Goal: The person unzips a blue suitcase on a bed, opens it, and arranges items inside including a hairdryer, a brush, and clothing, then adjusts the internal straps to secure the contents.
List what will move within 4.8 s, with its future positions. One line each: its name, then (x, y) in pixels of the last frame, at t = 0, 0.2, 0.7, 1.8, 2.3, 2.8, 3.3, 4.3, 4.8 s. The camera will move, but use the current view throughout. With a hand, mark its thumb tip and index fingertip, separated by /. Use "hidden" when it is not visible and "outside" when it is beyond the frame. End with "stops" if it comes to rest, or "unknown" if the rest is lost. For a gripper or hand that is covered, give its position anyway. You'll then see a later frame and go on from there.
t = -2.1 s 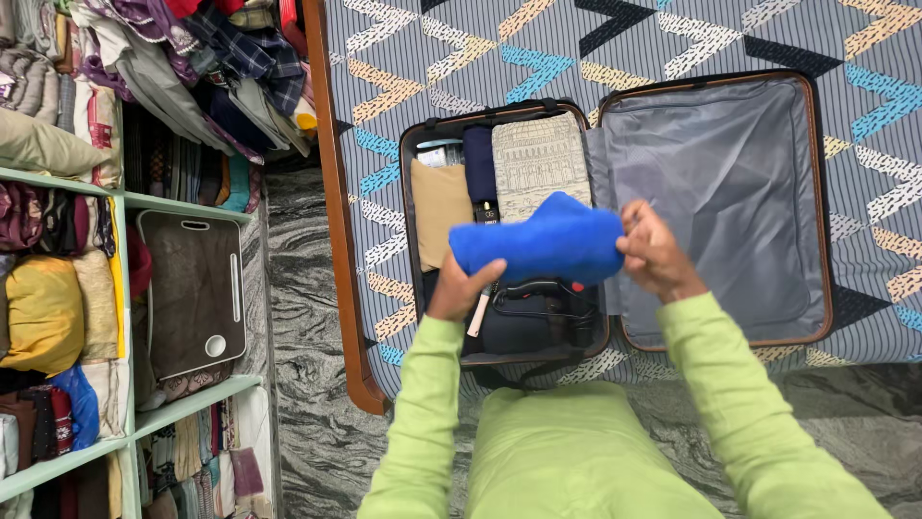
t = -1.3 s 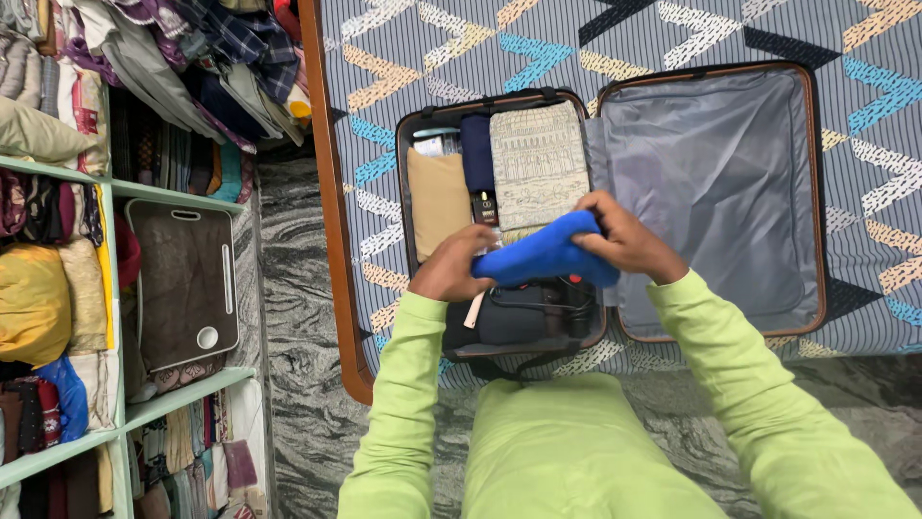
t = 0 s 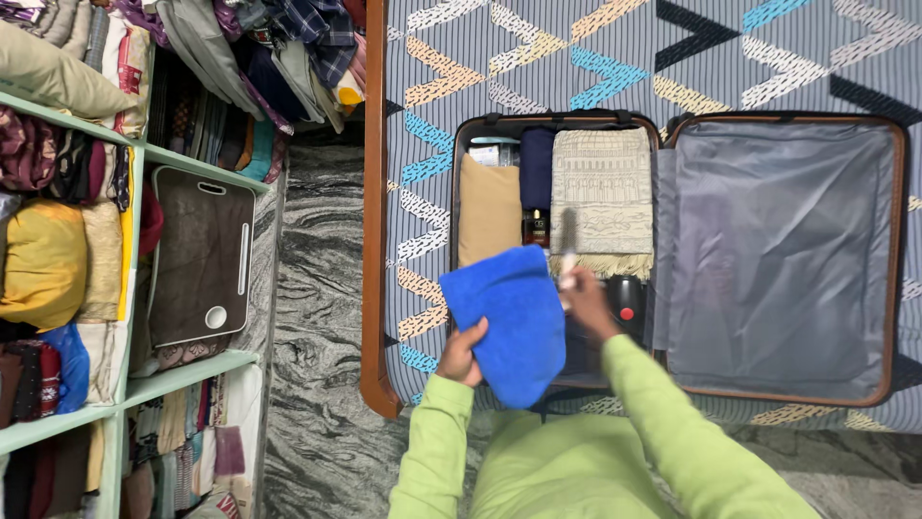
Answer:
folded blue cloth: (509, 320) (518, 284) (587, 254) (525, 328) (430, 277) (471, 306) (563, 303) (596, 318) (615, 305)
round hairbrush with pink handle: (568, 257) (690, 179) (596, 267) (526, 329) (416, 274) (467, 306) (566, 297) (617, 335) (628, 317)
left hand: (484, 321)/(496, 299) (490, 281)/(507, 260) (592, 270)/(578, 246) (533, 342)/(517, 308) (428, 291)/(414, 258) (479, 320)/(470, 295) (471, 309)/(437, 291) (609, 336)/(596, 301) (606, 319)/(601, 295)
right hand: (565, 291)/(570, 273) (666, 244)/(685, 217) (599, 320)/(612, 281) (539, 373)/(537, 316) (444, 307)/(444, 263) (473, 335)/(479, 293) (558, 325)/(566, 301) (603, 364)/(603, 303) (731, 326)/(719, 300)

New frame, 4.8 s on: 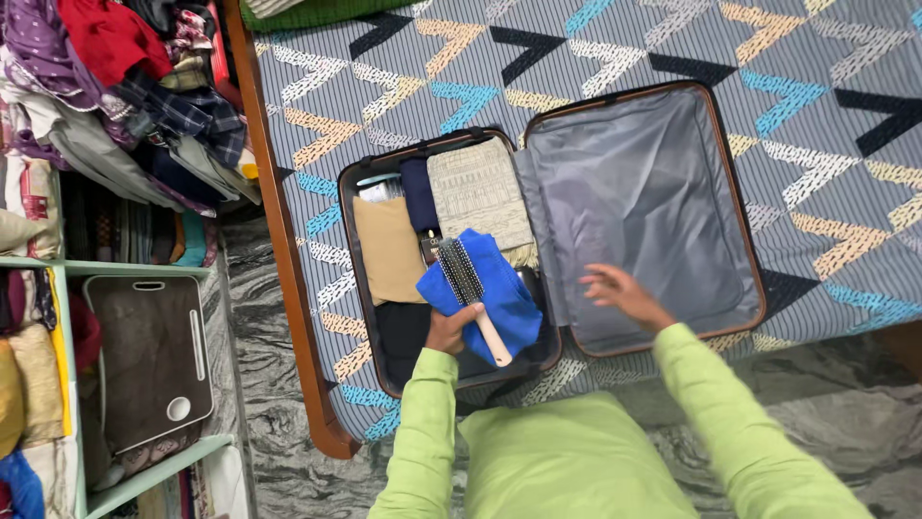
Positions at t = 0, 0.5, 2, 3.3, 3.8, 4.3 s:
folded blue cloth: (484, 293) (546, 282) (631, 239) (627, 244) (503, 296) (383, 288)
round hairbrush with pink handle: (474, 300) (532, 286) (614, 248) (608, 255) (498, 290) (379, 288)
open suitcase with grey lining: (543, 241) (543, 241) (549, 232) (701, 214) stops
left hand: (477, 307)/(472, 287) (522, 290)/(510, 270) (572, 263)/(553, 248) (585, 271)/(575, 248) (501, 294)/(488, 265) (392, 293)/(373, 269)
right hand: (596, 287)/(589, 266) (772, 226)/(770, 221) (752, 195)/(750, 192) (675, 217)/(653, 214) (510, 325)/(516, 259) (412, 316)/(415, 268)

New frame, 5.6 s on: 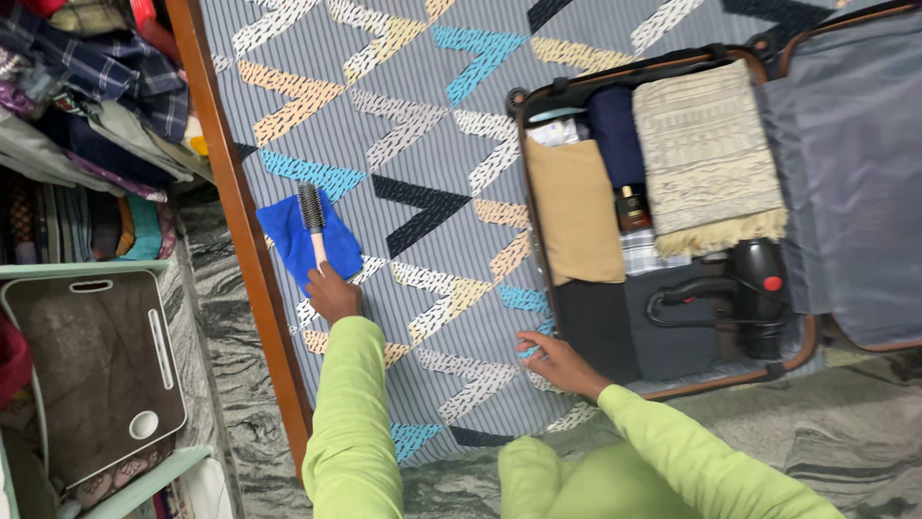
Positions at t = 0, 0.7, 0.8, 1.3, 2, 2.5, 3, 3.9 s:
folded blue cloth: (311, 238) (350, 241) stops
round hairbrush with pink handle: (316, 231) (358, 235) stops
black hair dryer with red button: (749, 293) (749, 293) (749, 293) (749, 293) (794, 284) (784, 275) (785, 275) (905, 206)
left hand: (346, 283)/(324, 266) (599, 407)/(573, 398) (615, 410)/(588, 399) (666, 379)/(639, 337) (667, 399)/(642, 371) (667, 402)/(643, 376) (666, 404)/(644, 376) (878, 302)/(819, 204)
right hand: (527, 364)/(520, 336) (723, 342)/(715, 322) (749, 332)/(743, 314) (796, 319)/(822, 262) (790, 334)/(863, 282) (786, 321)/(848, 267) (793, 322)/(841, 275) outside/(918, 294)

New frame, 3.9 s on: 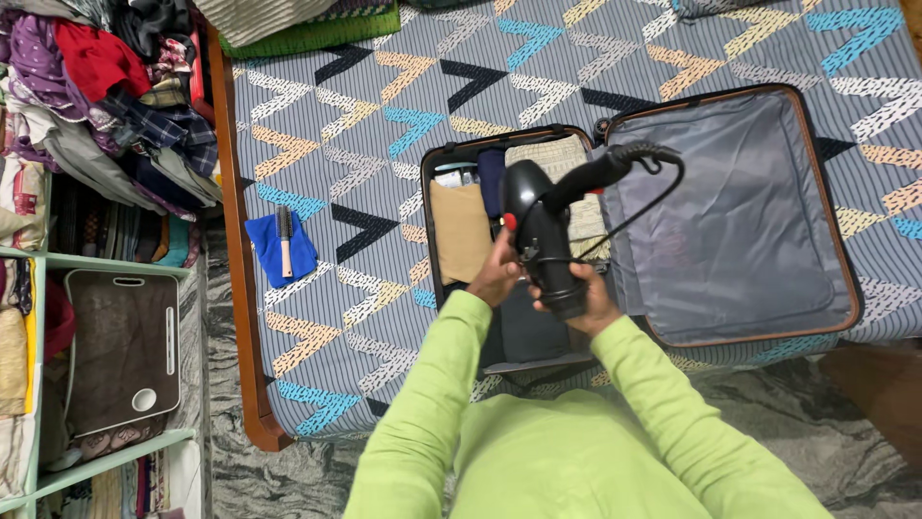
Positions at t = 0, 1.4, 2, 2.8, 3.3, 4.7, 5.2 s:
black hair dryer with red button: (546, 219) (525, 211) (465, 192) (449, 166) (446, 150) (587, 151) (562, 177)
left hand: (511, 266)/(517, 221) (424, 249)/(470, 235) (492, 230)/(489, 218) (464, 212)/(473, 176) (466, 198)/(470, 168) (548, 236)/(542, 213) (577, 235)/(557, 117)
right hand: (576, 264)/(534, 262) (554, 267)/(567, 204) (520, 202)/(497, 159) (508, 188)/(484, 129) (501, 156)/(474, 104) (561, 208)/(553, 167) (573, 242)/(550, 232)

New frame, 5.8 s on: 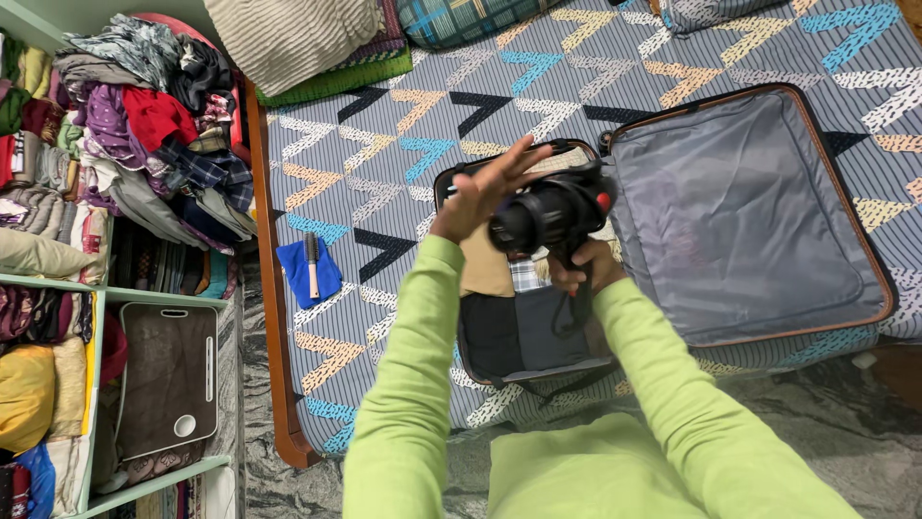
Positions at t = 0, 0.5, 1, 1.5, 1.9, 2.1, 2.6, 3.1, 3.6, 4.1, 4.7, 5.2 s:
black hair dryer with red button: (558, 212) (569, 188) (562, 195) (553, 175) (571, 143) (575, 145) (571, 160) (573, 169) (532, 204) (524, 201) (484, 267) (376, 313)
left hand: (482, 178)/(537, 138) (553, 205)/(544, 158) (539, 165)/(527, 148) (523, 149)/(516, 133) (537, 203)/(528, 169) (537, 192)/(525, 163) (514, 194)/(492, 168) (572, 262)/(490, 166) (557, 236)/(497, 184) (530, 230)/(513, 199) (494, 285)/(454, 258) (378, 328)/(334, 316)
right hand: (581, 260)/(552, 263) (565, 242)/(549, 226) (558, 251)/(528, 213) (532, 231)/(515, 187) (552, 212)/(539, 163) (551, 212)/(542, 162) (540, 212)/(545, 203) (549, 222)/(551, 204) (537, 257)/(543, 202) (540, 250)/(529, 200) (585, 266)/(582, 250) (593, 262)/(595, 255)

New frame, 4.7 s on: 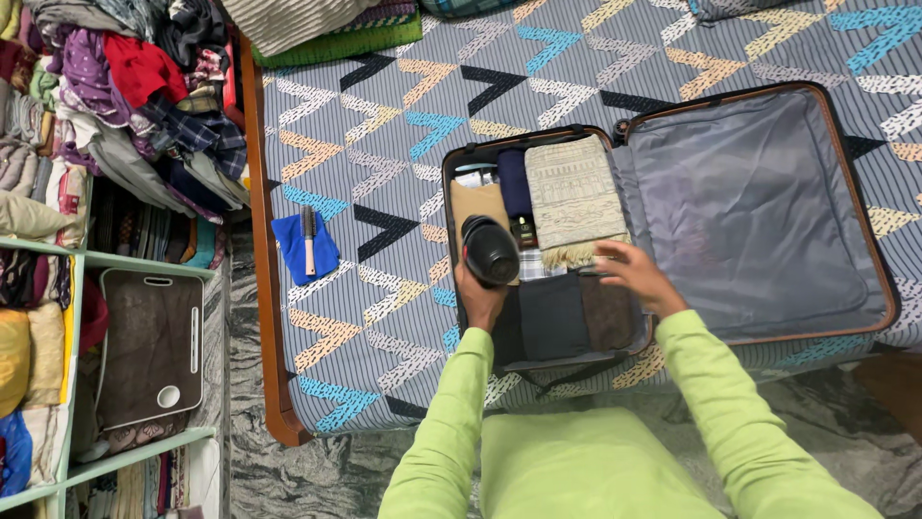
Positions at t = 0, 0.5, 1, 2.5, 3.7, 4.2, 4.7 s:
black hair dryer with red button: (488, 252) (371, 293) (324, 323) (296, 328) stops
left hand: (506, 274)/(465, 244) (378, 311)/(332, 297) (328, 333)/(290, 319) (496, 335)/(482, 307) (513, 297)/(510, 288) (469, 205)/(457, 184) (455, 193)/(439, 187)
right hand: (600, 261)/(596, 243) (605, 256)/(605, 248) (551, 294)/(554, 288) (578, 303)/(583, 295) (554, 296)/(554, 286) (535, 221)/(532, 180) (523, 222)/(521, 184)

